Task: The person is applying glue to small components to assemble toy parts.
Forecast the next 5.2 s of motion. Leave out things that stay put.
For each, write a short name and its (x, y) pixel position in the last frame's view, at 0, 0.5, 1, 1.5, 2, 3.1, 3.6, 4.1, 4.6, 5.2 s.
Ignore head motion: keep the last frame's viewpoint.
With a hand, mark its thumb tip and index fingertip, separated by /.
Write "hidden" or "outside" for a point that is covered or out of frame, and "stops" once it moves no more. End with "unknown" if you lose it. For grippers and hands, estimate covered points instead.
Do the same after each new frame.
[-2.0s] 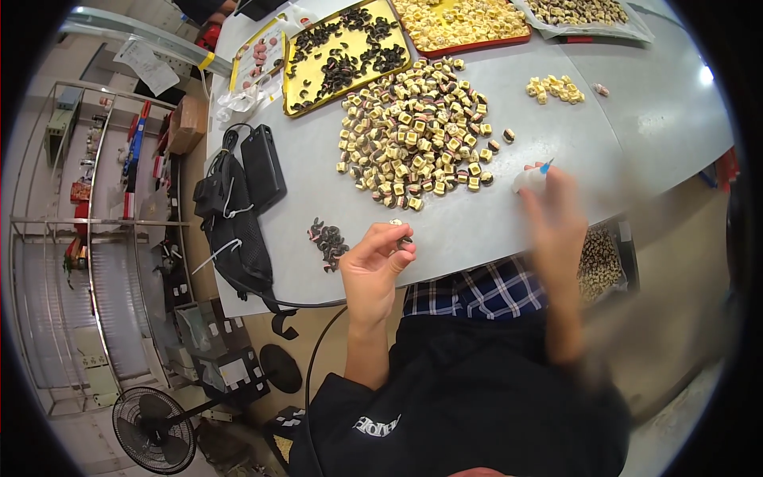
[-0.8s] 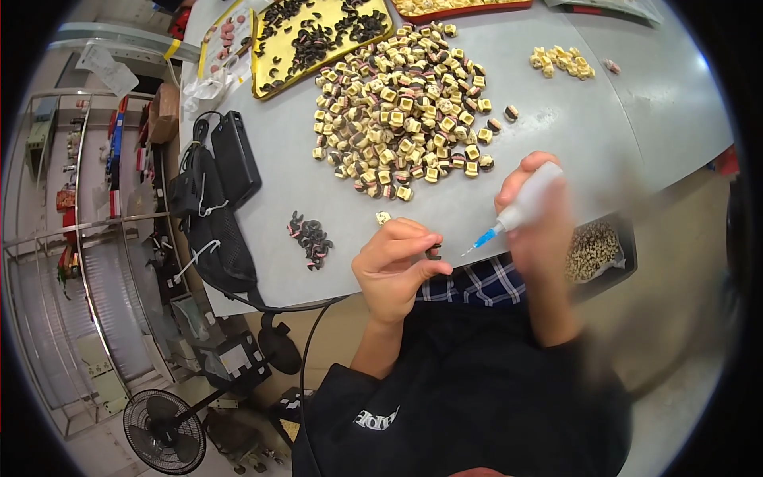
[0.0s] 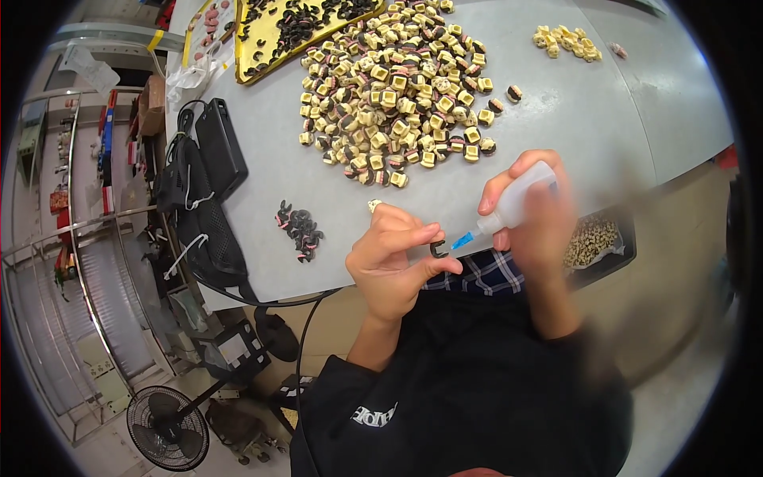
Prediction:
glue bottle with blue nozzle: (520, 198) (523, 197) (525, 197) (535, 192) (574, 158) (540, 159) stops
black curved toy hair piece: (436, 249) (437, 250) (440, 246) (434, 244) (432, 248) (437, 247) (450, 259) (458, 269) (472, 270) (461, 275)
cream toy head: hidden hidden hidden hidden hidden (592, 59) (474, 257) (467, 269) (476, 276) (467, 275)
left hand: (460, 267)/(433, 229) (462, 268)/(434, 231) (463, 262)/(436, 223) (460, 263)/(431, 220) (456, 271)/(427, 226) (460, 259)/(436, 227) (467, 271)/(450, 244) (471, 275)/(461, 252) (477, 282)/(467, 253) (472, 272)/(467, 255)
right hand: (543, 179)/(515, 171) (547, 176)/(520, 169) (546, 177)/(523, 168) (565, 174)/(537, 161) (568, 165)/(594, 137) (605, 64)/(609, 55) (483, 267)/(488, 249) (475, 270)/(478, 254) (480, 276)/(499, 243) (472, 273)/(498, 242)

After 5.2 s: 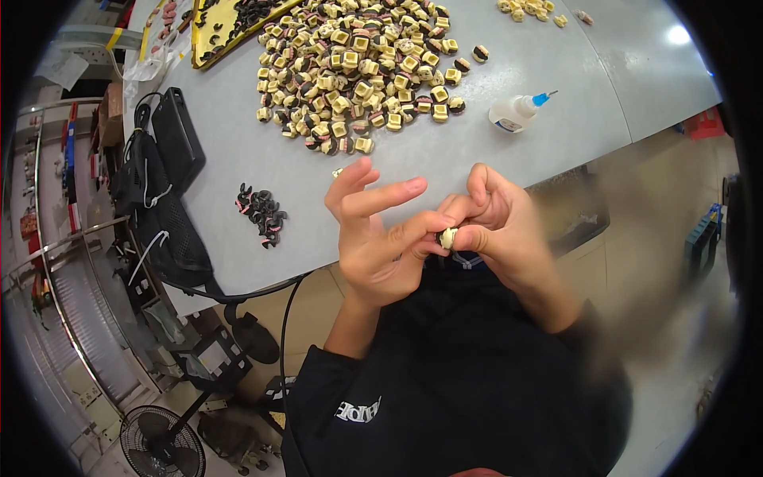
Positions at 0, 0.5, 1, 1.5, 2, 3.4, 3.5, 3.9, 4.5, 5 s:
glue bottle with blue nozzle: (514, 113) (514, 113) (514, 113) (514, 113) (514, 113) (501, 140) (492, 140) (495, 149) (483, 160) (486, 157)
black curved toy hair piece: (442, 238) (444, 218) (404, 163) (383, 144) stops
cream toy head: (448, 238) (438, 217) (399, 165) (387, 143) stops
black curved toy hair piece: hidden hidden hidden hidden hidden (368, 227) (371, 228) (393, 228) (399, 230) (400, 230)
left hand: (453, 236)/(447, 217) (446, 231)/(432, 203) (326, 224)/(304, 211) (284, 220)/(273, 208) (276, 215)/(267, 207) (392, 232)/(362, 208) (396, 233)/(364, 208) (420, 241)/(395, 209) (430, 248)/(400, 211) (429, 250)/(400, 212)
right hand: (454, 235)/(478, 201) (452, 216)/(463, 186) (407, 179)/(426, 161) (401, 145)/(398, 132) (433, 153)/(433, 140) (524, 140)/(489, 106) (531, 137)/(484, 109) (533, 139)/(481, 121) (526, 145)/(471, 129) unknown

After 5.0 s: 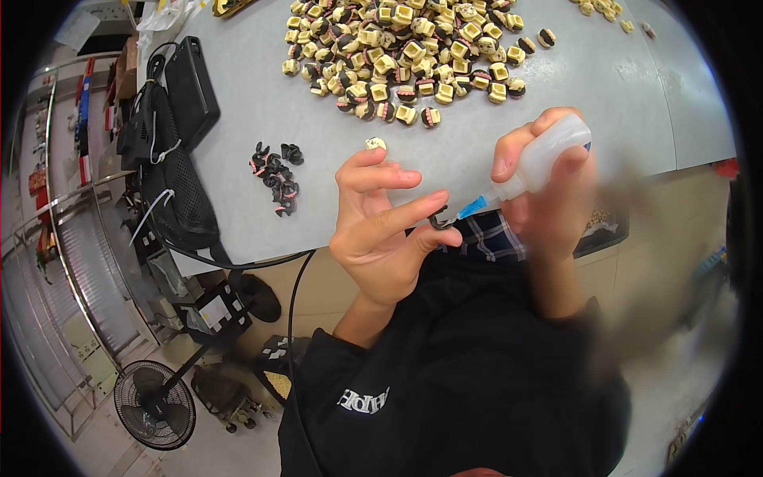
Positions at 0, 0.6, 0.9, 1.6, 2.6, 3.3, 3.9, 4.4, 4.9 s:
glue bottle with blue nozzle: (549, 155) (552, 152) (550, 150) (561, 147) (610, 79) stops
black curved toy hair piece: (438, 218) (436, 217) (445, 215) (435, 215) (409, 206) (437, 218) (461, 252) (481, 250) (474, 248)
left hand: (465, 244)/(442, 198) (465, 242)/(440, 200) (468, 237)/(445, 196) (463, 236)/(438, 193) (435, 223)/(413, 186) (456, 238)/(439, 199) (470, 268)/(468, 235) (475, 270)/(472, 233) (473, 263)/(470, 234)

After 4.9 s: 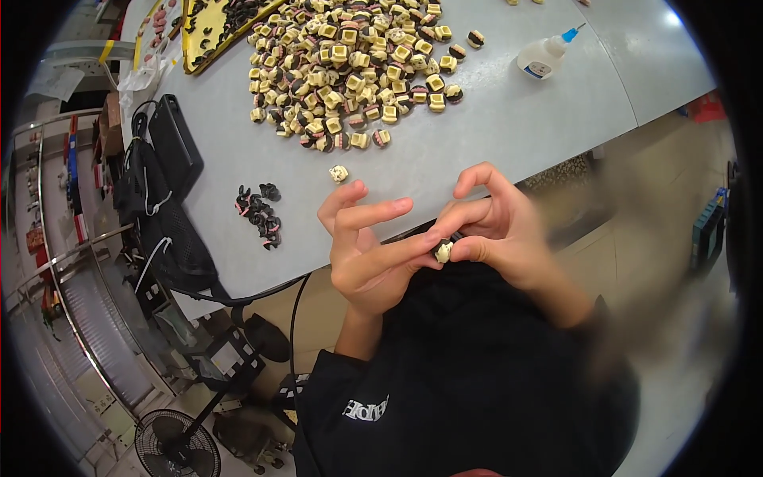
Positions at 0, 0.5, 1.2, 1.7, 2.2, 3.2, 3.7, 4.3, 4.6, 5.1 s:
glue bottle with blue nozzle: (540, 58) (540, 58) (540, 58) (540, 58) (540, 58) (546, 90) (529, 105) (512, 146) (498, 146) (496, 145)
black curved toy hair piece: (441, 247) (438, 244) (392, 164) hidden hidden hidden hidden hidden hidden hidden
cream toy head: (444, 252) (436, 245) (388, 165) hidden hidden hidden hidden hidden hidden hidden
black curved toy hair piece: hidden hidden hidden hidden hidden (402, 200) (389, 185) (405, 206) (402, 213) (404, 214)
left hand: (445, 262)/(433, 235) (444, 249)/(431, 229) (409, 182)/(381, 150) (266, 198)/(246, 178) (280, 202)/(264, 192) (415, 217)/(397, 184) (406, 201)/(380, 167) (422, 209)/(403, 186) (422, 217)/(402, 197) (428, 223)/(404, 198)
right hand: (454, 245)/(459, 194) (451, 244)/(462, 204) (497, 190)/(496, 172) (593, 129)/(599, 117) (585, 116)/(590, 104) (553, 87)/(554, 51) (560, 96)/(510, 64) (545, 118)/(497, 100) (537, 125)/(491, 108) (532, 125)/(486, 111)

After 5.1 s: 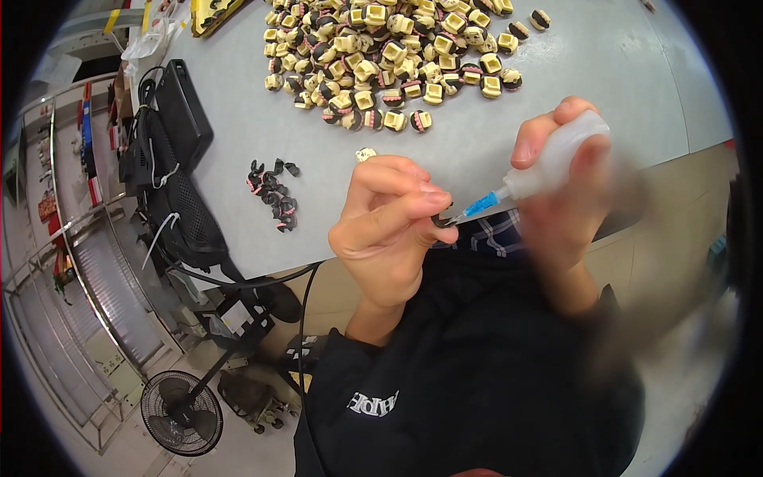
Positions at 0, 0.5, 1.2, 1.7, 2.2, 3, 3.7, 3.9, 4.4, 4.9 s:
glue bottle with blue nozzle: (559, 156) (563, 153) (566, 152) (566, 152) (566, 153) (552, 162) (531, 169) stops
black curved toy hair piece: (441, 218) (442, 218) (446, 219) hidden hidden (454, 237) (442, 250) (441, 250) (439, 252) (436, 254)
right hand: (607, 145)/(553, 111) (610, 137)/(548, 102) (616, 141)/(552, 102) (617, 140)/(552, 102) (607, 144)/(550, 102) (597, 131)/(529, 111) (581, 116)/(520, 129) stops

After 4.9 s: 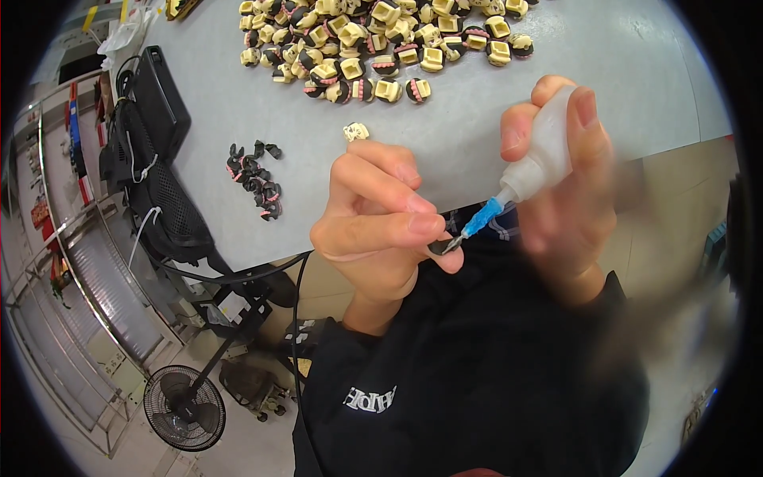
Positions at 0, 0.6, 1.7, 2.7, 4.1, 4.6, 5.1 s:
glue bottle with blue nozzle: (545, 145) (544, 145) (578, 145) (631, 201) (628, 186) (628, 172) (660, 75)
black curved toy hair piece: (441, 246) (439, 243) (452, 230) (452, 211) hidden (447, 208) (417, 186)
left hand: (479, 264)/(433, 236) (477, 265)/(431, 233) (483, 253)/(450, 212) (475, 237)/(453, 186) unknown
right hand: (601, 88)/(536, 103) (601, 85)/(536, 107) (610, 179)/(565, 82) (682, 234)/(653, 115) (698, 215)/(631, 141) (693, 197)/(641, 122) (654, 80)/(664, 54)

